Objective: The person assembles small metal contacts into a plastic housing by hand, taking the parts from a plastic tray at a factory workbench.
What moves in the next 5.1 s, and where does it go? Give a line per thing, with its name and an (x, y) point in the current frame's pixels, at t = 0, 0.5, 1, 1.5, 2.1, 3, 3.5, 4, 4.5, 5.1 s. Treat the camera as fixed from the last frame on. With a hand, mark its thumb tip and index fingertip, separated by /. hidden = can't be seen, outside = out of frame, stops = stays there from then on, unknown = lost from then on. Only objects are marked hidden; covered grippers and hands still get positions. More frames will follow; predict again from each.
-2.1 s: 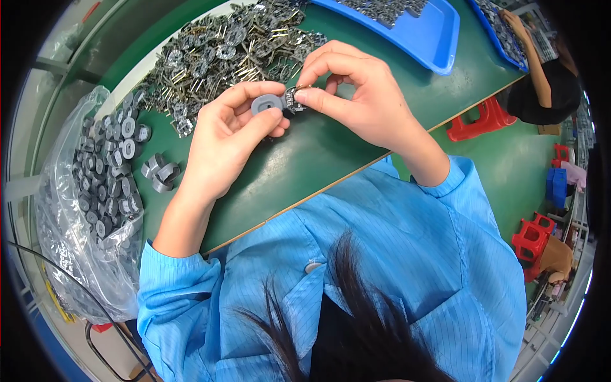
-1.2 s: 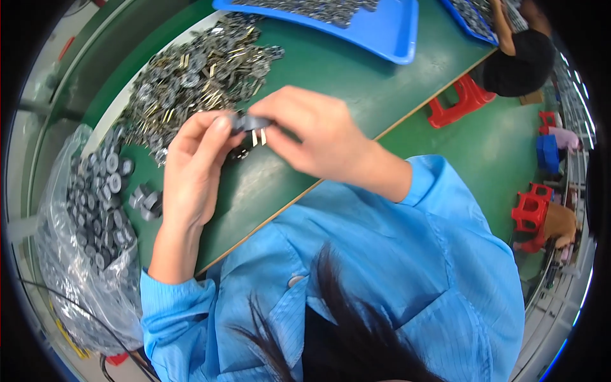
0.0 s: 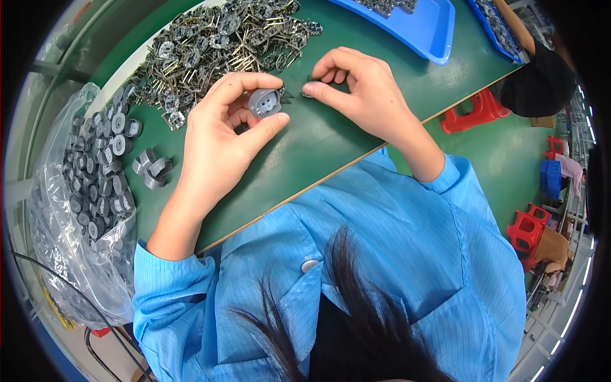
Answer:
gray round plastic housing: (264, 102) (280, 103) (286, 110) (298, 123) (396, 14) hidden hidden hidden hidden hidden
gray round plastic housing: hidden hidden hidden hidden hidden (269, 76) (271, 77) (268, 90) stops
round contact board with metal pins: (309, 88) (302, 99) (289, 109) (297, 128) (396, 14) hidden hidden hidden hidden hidden
round contact board with metal pins: hidden hidden hidden hidden hidden (309, 81) (276, 75) (274, 92) stops
left hand: (279, 122)/(270, 82) (290, 119)/(274, 89) (290, 126)/(279, 93) (291, 147)/(288, 114) (196, 158)/(188, 136) (254, 88)/(249, 72) (258, 89)/(256, 75) (256, 95)/(258, 83) (248, 92)/(254, 77) (251, 89)/(254, 74)
right hand: (311, 85)/(320, 80) (306, 94)/(306, 83) (291, 104)/(298, 93) (299, 128)/(295, 109) (403, 16)/(409, 15) (321, 72)/(311, 61) (293, 64)/(276, 60) (286, 77)/(250, 72) (276, 67)/(253, 36) (279, 90)/(272, 73)

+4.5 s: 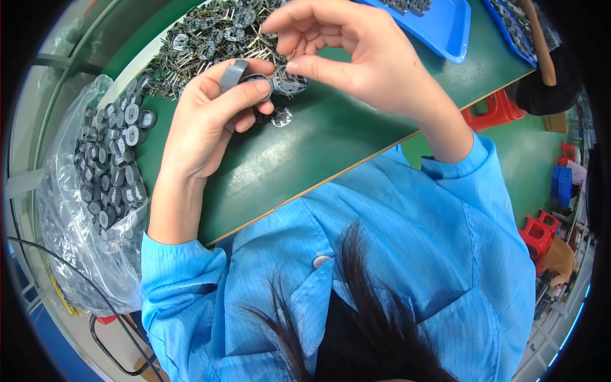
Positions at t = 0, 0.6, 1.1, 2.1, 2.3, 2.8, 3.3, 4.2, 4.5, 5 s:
gray round plastic housing: (289, 81) (290, 83) (286, 81) (414, 18) hidden hidden hidden hidden hidden hidden
gray round plastic housing: hidden hidden hidden hidden hidden (274, 85) (280, 79) (287, 90) (284, 87) (291, 82)
gray round plastic housing: (233, 75) (233, 77) (231, 77) (219, 68) (221, 74) (254, 78) (259, 65) (258, 65) (255, 65) (262, 75)
gray round plastic housing: (256, 87) (259, 88) (256, 88) (241, 74) (249, 81) (232, 99) (246, 88) hidden hidden hidden
round contact board with metal pins: (289, 81) (292, 82) (289, 81) (414, 18) hidden hidden hidden hidden hidden hidden
round contact board with metal pins: hidden hidden hidden hidden hidden (350, 57) (294, 81) (286, 86) (284, 85) (291, 78)
left hand: (265, 83)/(271, 69) (268, 81)/(272, 66) (268, 87)/(273, 72) (246, 71)/(232, 52) (247, 78)/(232, 54) (267, 90)/(249, 58) (275, 77)/(264, 50) (269, 68)/(266, 56) (270, 69)/(263, 53) (278, 81)/(269, 55)
right hand: (293, 60)/(271, 27) (297, 83)/(289, 65) (298, 80)/(290, 58) (420, 18)/(423, 12) (403, 4)/outside (350, 61)/(353, 38) (299, 79)/(298, 71) (290, 76)/(289, 71) (286, 76)/(290, 66) (293, 70)/(298, 64)

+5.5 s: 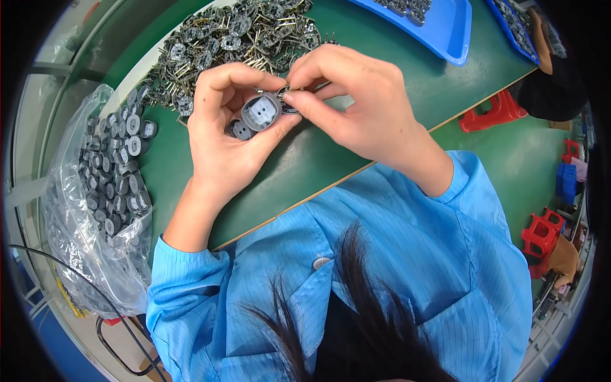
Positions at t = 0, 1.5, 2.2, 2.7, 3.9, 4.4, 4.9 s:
gray round plastic housing: (290, 101) (292, 108) (331, 88) (446, 3) stops
gray round plastic housing: (261, 111) (259, 113) (265, 126) (243, 86) (297, 90) (300, 104) (307, 119)
gray round plastic housing: (241, 129) (236, 132) (245, 138) (242, 116) (265, 96) (269, 111) (278, 117)
round contact board with metal pins: (288, 98) (292, 108) (332, 87) (446, 3) stops
round contact board with metal pins: hidden hidden hidden hidden (297, 88) (304, 104) (314, 128)
left hand: (295, 120)/(263, 73) (291, 120)/(259, 66) (297, 122)/(270, 82) (245, 115)/(258, 66) (277, 94)/(283, 79) (283, 114)/(286, 90) (288, 121)/(289, 98)
right hand: (292, 93)/(299, 82) (325, 76)/(309, 65) (300, 107)/(301, 90) (446, 1)/(451, 1) (299, 84)/(300, 72) (308, 102)/(308, 92) (333, 124)/(330, 112)

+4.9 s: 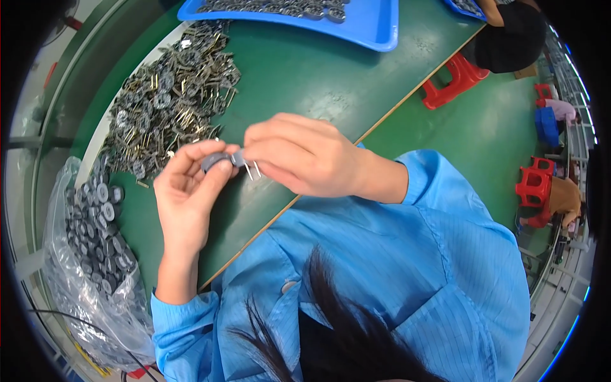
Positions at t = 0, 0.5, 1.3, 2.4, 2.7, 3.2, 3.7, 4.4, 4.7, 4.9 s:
gray round plastic housing: (240, 158) outside hidden hidden hidden hidden hidden hidden hidden hidden
gray round plastic housing: (216, 162) (180, 140) (206, 147) (219, 145) (226, 146) (221, 144) (222, 147) (264, 112) (329, 59) (385, 4)
gray round plastic housing: hidden hidden hidden hidden hidden hidden hidden hidden (115, 182) (98, 172)
gray round plastic housing: hidden hidden hidden hidden hidden hidden hidden hidden (112, 198) (95, 195)
round contact board with metal pins: (248, 164) outside hidden hidden hidden hidden hidden hidden hidden hidden
round contact board with metal pins: hidden hidden (270, 102) (218, 145) (228, 144) (222, 143) (222, 147) (267, 115) (329, 59) (385, 4)
left hand: (225, 164)/(222, 141) (182, 144)/(171, 124) (223, 155)/(206, 127) (235, 155)/(213, 128) (235, 160)/(221, 124) (236, 153)/(218, 128) (236, 157)/(217, 131) (110, 180)/(99, 152) (123, 194)/(107, 180) (108, 186)/(89, 179)
right hand: (264, 156)/(255, 148) outside (275, 109)/(278, 91) (217, 143)/(218, 127) (224, 141)/(222, 128) (223, 138)/(231, 124) (226, 152)/(221, 133) (272, 113)/(266, 97) (339, 63)/(337, 47) (393, 5)/(394, 1)

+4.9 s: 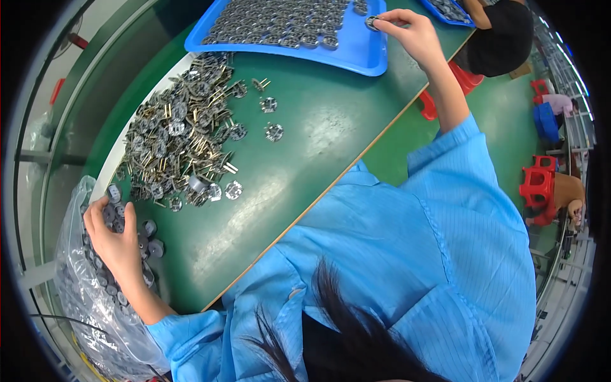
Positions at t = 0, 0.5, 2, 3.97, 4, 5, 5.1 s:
gray round plastic housing: (373, 23) (353, 10) hidden hidden hidden hidden hidden
gray round plastic housing: (114, 193) (115, 172) (236, 161) hidden hidden hidden hidden
gray round plastic housing: (111, 214) (112, 197) (213, 169) (213, 161) (215, 163) (227, 169) (230, 167)
round contact board with metal pins: (373, 23) (353, 10) hidden hidden hidden hidden hidden
round contact board with metal pins: (274, 132) (274, 132) (237, 160) hidden hidden hidden hidden
round contact board with metal pins: (260, 84) (260, 84) (260, 84) (255, 82) (259, 87) (225, 171) (230, 166)
left hand: (123, 206)/(105, 199) (124, 194)/(109, 182) (214, 163)/(220, 148) (232, 172)/(215, 144) (238, 174)/(220, 145) (242, 172)/(220, 149) (244, 174)/(225, 152)
right hand: (381, 24)/(382, 19) (358, 9)/(360, 7) (236, 157)/(234, 146) (263, 82)/(263, 73) (268, 87)/(262, 78) (230, 164)/(226, 152) (233, 163)/(228, 152)

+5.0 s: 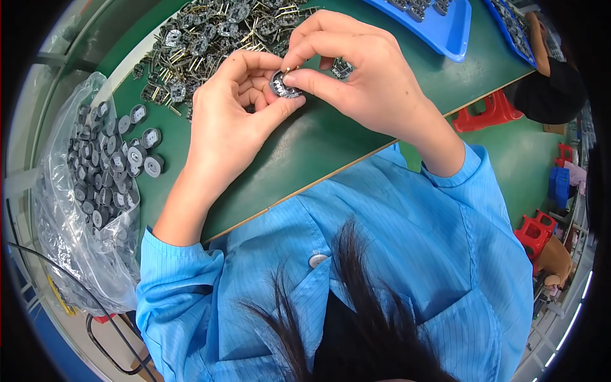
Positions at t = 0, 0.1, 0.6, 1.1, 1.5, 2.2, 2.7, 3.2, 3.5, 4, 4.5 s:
gray round plastic housing: (284, 85) (287, 85) (290, 90) (301, 103) (326, 89) (441, 13) hidden hidden hidden hidden hidden
gray round plastic housing: hidden hidden hidden hidden (140, 121) (266, 54) (293, 75) (301, 83) (307, 89) (306, 89) (432, 25)
gray round plastic housing: hidden hidden hidden hidden (126, 133) (237, 73) (267, 83) (270, 82) (275, 92) (275, 94) (258, 97)
round contact board with metal pins: (286, 83) (289, 83) (290, 90) (300, 103) (328, 88) (440, 14) hidden hidden hidden hidden hidden
round contact board with metal pins: (341, 67) (341, 67) (341, 67) (341, 67) (341, 67) (341, 67) (335, 68) (304, 83) (308, 88) (308, 96) (432, 25)
left hand: (299, 96)/(281, 63) (299, 100)/(284, 69) (296, 105)/(289, 73) (288, 125)/(290, 92) (136, 134)/(132, 110) (227, 42)/(256, 46) (267, 68)/(278, 57) (289, 96)/(284, 56) (295, 102)/(291, 73) (292, 107)/(289, 76) (254, 65)/(266, 82)
right hand: (295, 79)/(296, 64) (296, 80)/(297, 64) (298, 87)/(299, 66) (301, 105)/(301, 84) (338, 88)/(336, 73) (445, 11)/(451, 12) (338, 63)/(338, 60) (307, 75)/(306, 70) (310, 86)/(316, 76) (319, 93)/(313, 79) (435, 22)/(440, 20)

